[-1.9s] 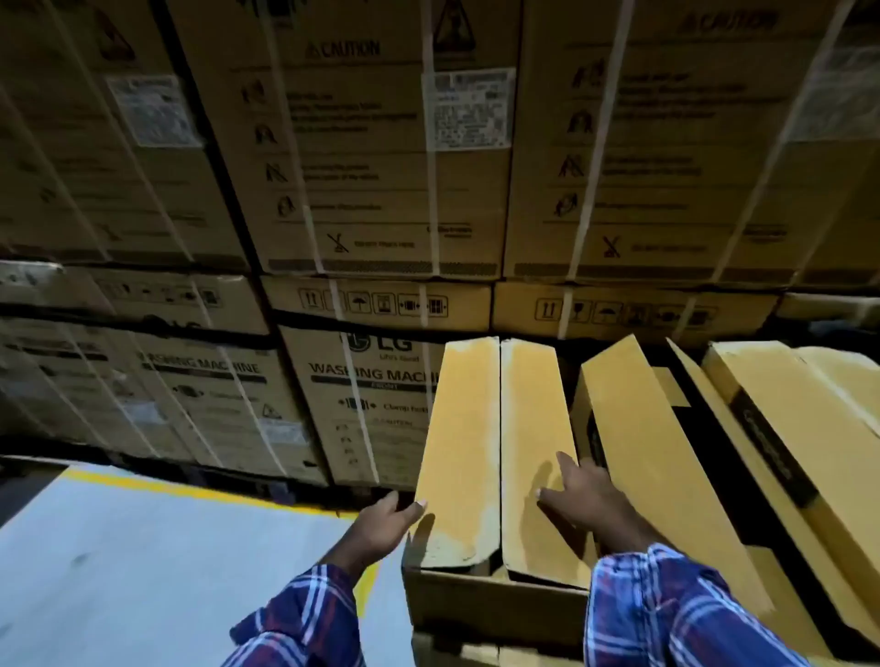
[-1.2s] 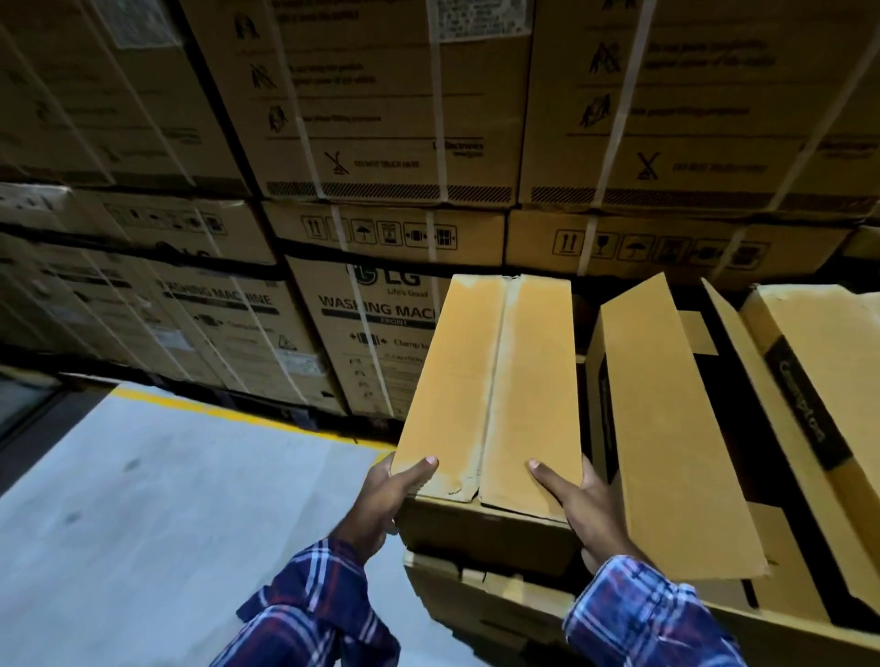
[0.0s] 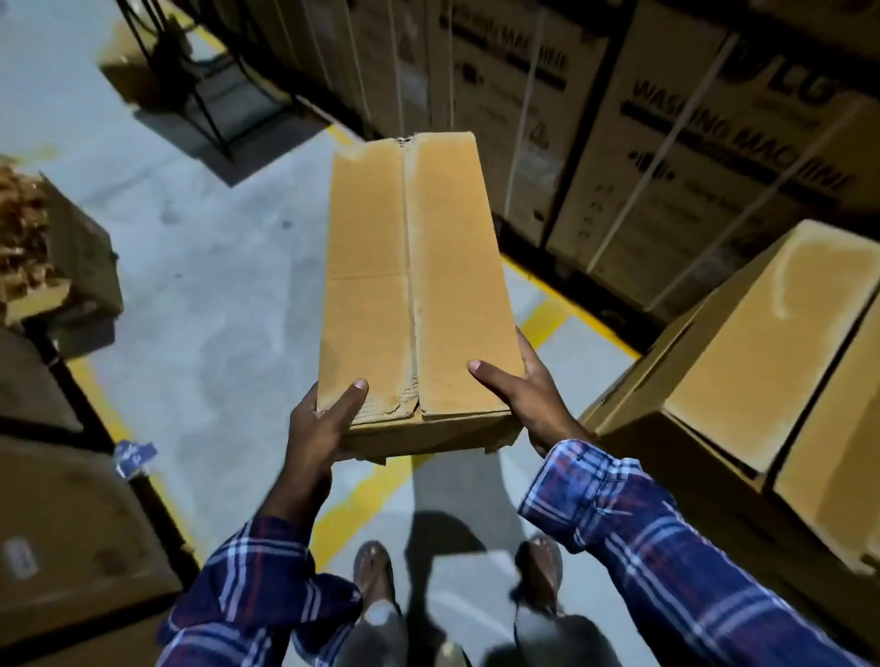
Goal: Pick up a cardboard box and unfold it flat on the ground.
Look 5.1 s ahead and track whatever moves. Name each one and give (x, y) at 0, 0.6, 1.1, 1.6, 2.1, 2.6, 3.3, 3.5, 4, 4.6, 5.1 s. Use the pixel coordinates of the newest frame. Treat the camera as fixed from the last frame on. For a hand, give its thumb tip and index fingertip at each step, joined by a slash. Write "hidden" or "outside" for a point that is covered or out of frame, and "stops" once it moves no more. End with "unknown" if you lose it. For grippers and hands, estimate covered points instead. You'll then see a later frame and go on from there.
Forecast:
Crompton cardboard box: (415, 292) (429, 422) (427, 446) (426, 453) (426, 454) (428, 459) (428, 451) (428, 451) (435, 459) (441, 448) (438, 452)
left hand: (367, 383)/(365, 381) (405, 489)/(399, 477) (407, 511)/(387, 500) (435, 522)/(386, 511) (441, 542)/(387, 509) (444, 543)/(396, 515) (449, 524)/(399, 516) (450, 524)/(400, 516) (453, 525)/(399, 510) (440, 514)/(404, 500) (451, 510)/(403, 495)
right hand: (467, 364)/(497, 325) (472, 472)/(483, 439) (451, 508)/(474, 470) (443, 524)/(475, 480) (433, 529)/(475, 482) (447, 525)/(463, 490) (478, 485)/(481, 489) (483, 486)/(487, 488) (440, 504)/(468, 500) (446, 518)/(449, 490) (443, 521)/(447, 492)

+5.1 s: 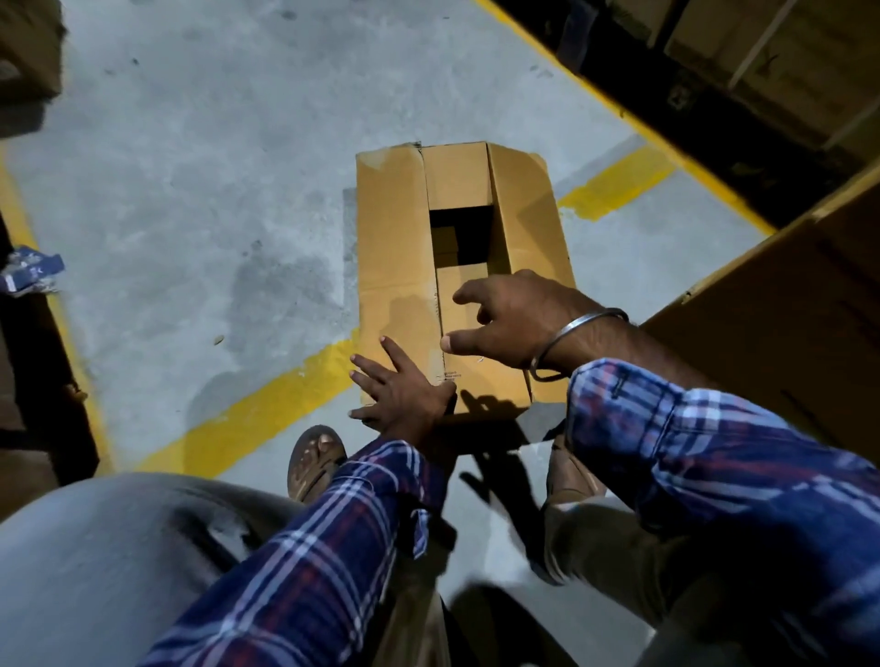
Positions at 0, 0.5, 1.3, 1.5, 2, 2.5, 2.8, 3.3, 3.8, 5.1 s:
Crompton cardboard box: (451, 275) (430, 281) (439, 282) (433, 280) (430, 286) (416, 286) (430, 297) (429, 291) (436, 342) (425, 300)
left hand: (458, 377)/(381, 339) (306, 383)/(308, 391) (362, 351)/(353, 363) (372, 340)/(343, 333) (386, 371)/(382, 336) (373, 322)/(378, 290) (392, 339)/(390, 306) (403, 340)/(401, 301) (408, 330)/(409, 292) (398, 301)/(400, 289)
right hand: (439, 336)/(456, 299) (458, 321)/(473, 288) (449, 348)/(458, 310) (450, 365)/(460, 331) (448, 358)/(467, 335) (444, 408)/(464, 382) (443, 432)/(446, 415) (451, 431)/(445, 419) (423, 350)/(434, 346) (423, 213)/(432, 175)

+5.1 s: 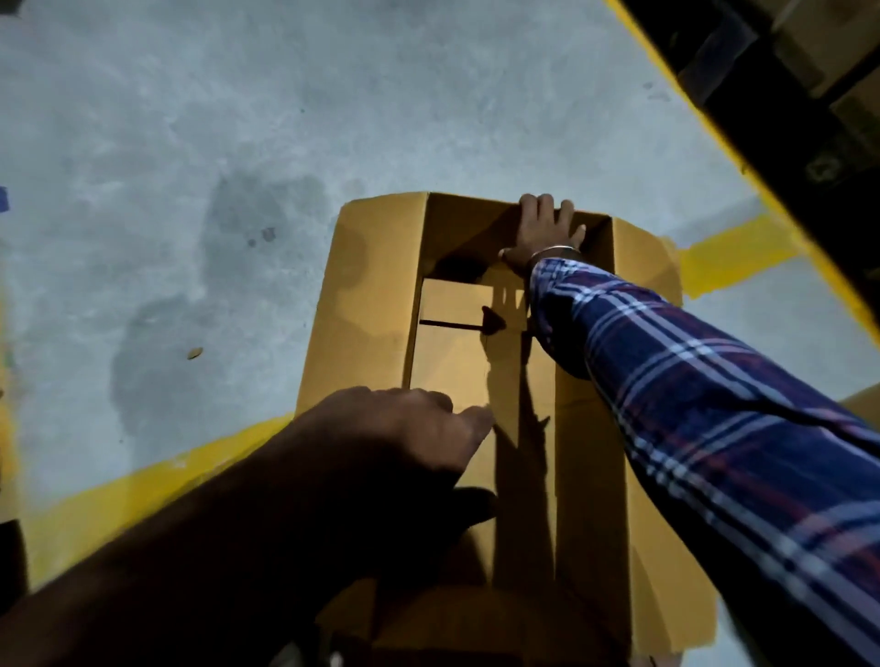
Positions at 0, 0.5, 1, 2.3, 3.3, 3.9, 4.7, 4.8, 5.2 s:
Crompton cardboard box: (502, 406) (517, 440) (509, 558) (483, 419) (529, 442) (598, 419) (564, 406) stops
left hand: (496, 462)/(486, 411) (487, 494)/(471, 411) (433, 551)/(414, 432) (520, 520)/(456, 409) (417, 472)/(361, 413) (412, 455)/(403, 455) (427, 440)/(427, 460) (440, 434)/(430, 451) (450, 450)/(398, 409)
right hand: (503, 255)/(526, 206) (492, 327)/(512, 292) (352, 639)/(376, 615) (586, 570)/(578, 561) (540, 536)/(611, 462) (747, 542)/(767, 517) (617, 475)/(623, 471) (615, 474)/(626, 470) (563, 458)/(600, 410)

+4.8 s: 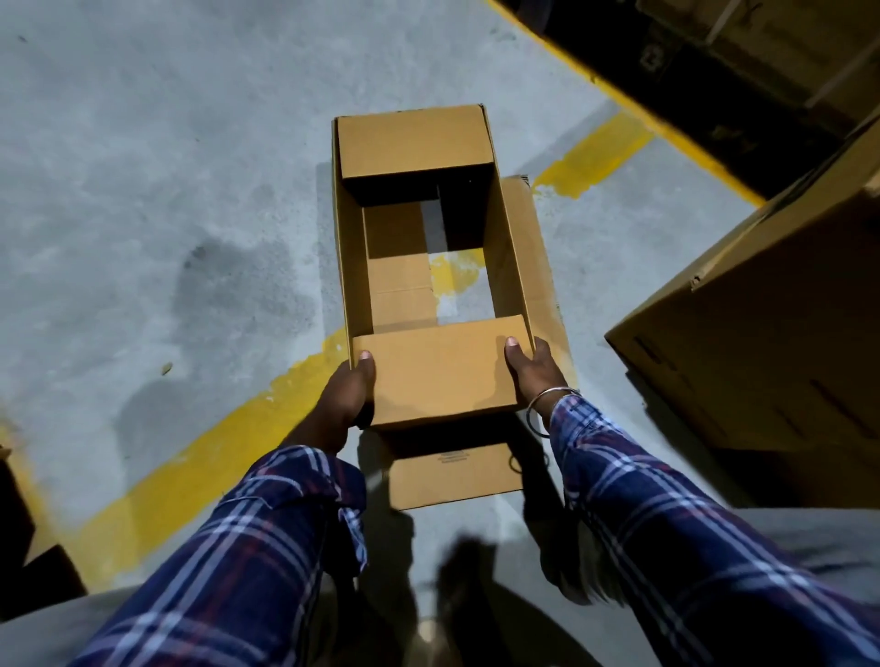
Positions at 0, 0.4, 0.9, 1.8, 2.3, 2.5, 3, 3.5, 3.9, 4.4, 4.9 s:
Crompton cardboard box: (435, 282) (427, 277) (411, 295) (426, 319) (425, 369) (425, 369) (398, 310) (417, 325) (386, 333) (383, 383) (321, 329)
left hand: (367, 346)/(372, 369) (367, 346)/(325, 335) (400, 352)/(377, 282) (434, 419)/(418, 342) (409, 382)/(394, 331) (388, 368)/(377, 317) (400, 334)/(391, 290) (379, 341)/(364, 307) (359, 337)/(346, 280) (332, 352)/(312, 292) (239, 306)/(234, 392)
right hand: (512, 337)/(531, 337) (462, 333)/(484, 291) (435, 381)/(446, 370) (455, 464)/(456, 455) (425, 352)/(434, 340) (422, 288)/(435, 272) (410, 170)/(407, 119) (400, 214)/(403, 166) (398, 390)/(402, 372) (371, 522)/(386, 509) (368, 245)/(390, 256)

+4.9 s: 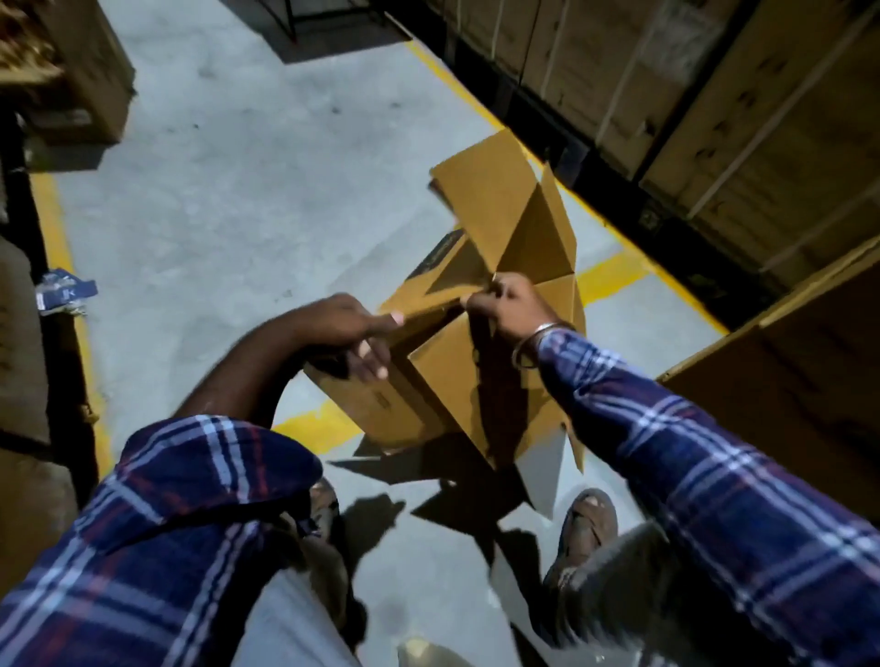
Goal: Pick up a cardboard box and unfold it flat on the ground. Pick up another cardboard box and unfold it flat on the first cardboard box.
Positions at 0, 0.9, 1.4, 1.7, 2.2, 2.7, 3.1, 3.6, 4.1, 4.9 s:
Crompton cardboard box: (474, 323) (565, 324) (512, 306) (468, 319) (225, 279) (224, 337) (253, 313) (258, 294) (248, 274) (248, 274)
left hand: (406, 316)/(382, 365) (454, 323)/(434, 312) (463, 321)/(456, 307) (371, 320)/(379, 316) (164, 354)/(171, 347) (238, 446)/(244, 445) (260, 409)/(265, 414) (264, 383)/(266, 393) (315, 363)/(318, 365) (845, 364)/(788, 327)
right hand: (464, 301)/(477, 309) (625, 394)/(643, 383) (604, 355)/(605, 361) (538, 376)/(568, 381) (353, 320)/(374, 315) (356, 392)/(367, 383) (381, 364)/(396, 363) (366, 354)/(396, 339) (386, 343)/(383, 340) outside

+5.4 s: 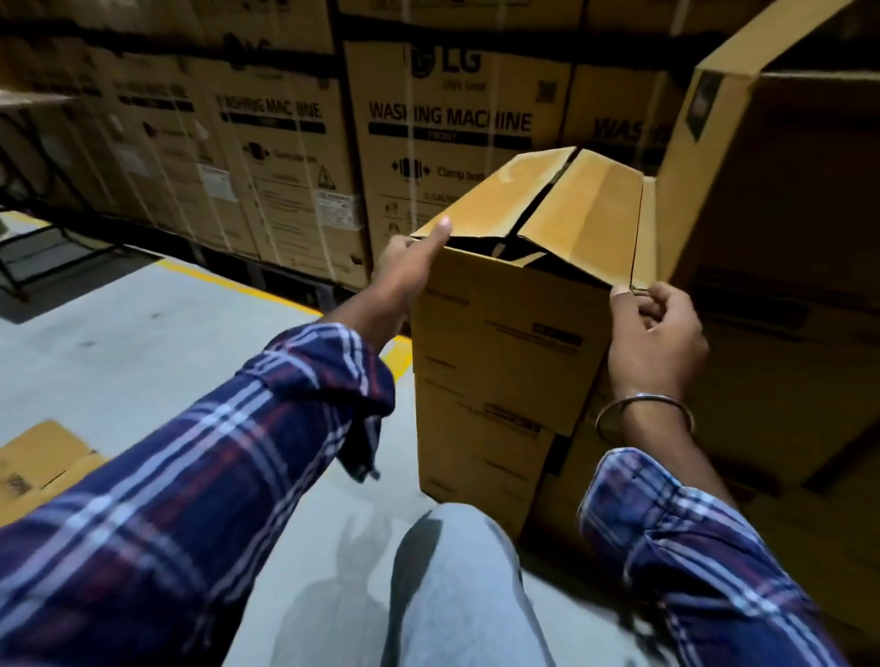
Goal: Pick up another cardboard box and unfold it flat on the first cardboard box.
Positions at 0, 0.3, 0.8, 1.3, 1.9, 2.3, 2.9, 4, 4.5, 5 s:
cardboard box with loose flaps: (529, 275) (536, 270) (432, 274) (177, 297) (258, 407) (297, 432) (289, 449) (257, 461) (267, 457) (273, 462)
left hand: (448, 212)/(431, 249) (454, 231)/(435, 245) (312, 266)/(301, 262) outside (138, 428)/(109, 423) (222, 505)/(192, 493) (166, 512)/(184, 531) (42, 606)/(44, 593) (167, 505)/(131, 562) (173, 516)/(187, 532)
right hand: (625, 286)/(645, 285) (614, 267)/(606, 289) (506, 248)/(537, 242) (258, 276)/(298, 260) (325, 396)/(344, 382) (336, 475)/(367, 468) (365, 449)/(368, 480) (384, 463)/(419, 453) (330, 440)/(362, 456) (347, 451)/(352, 462)

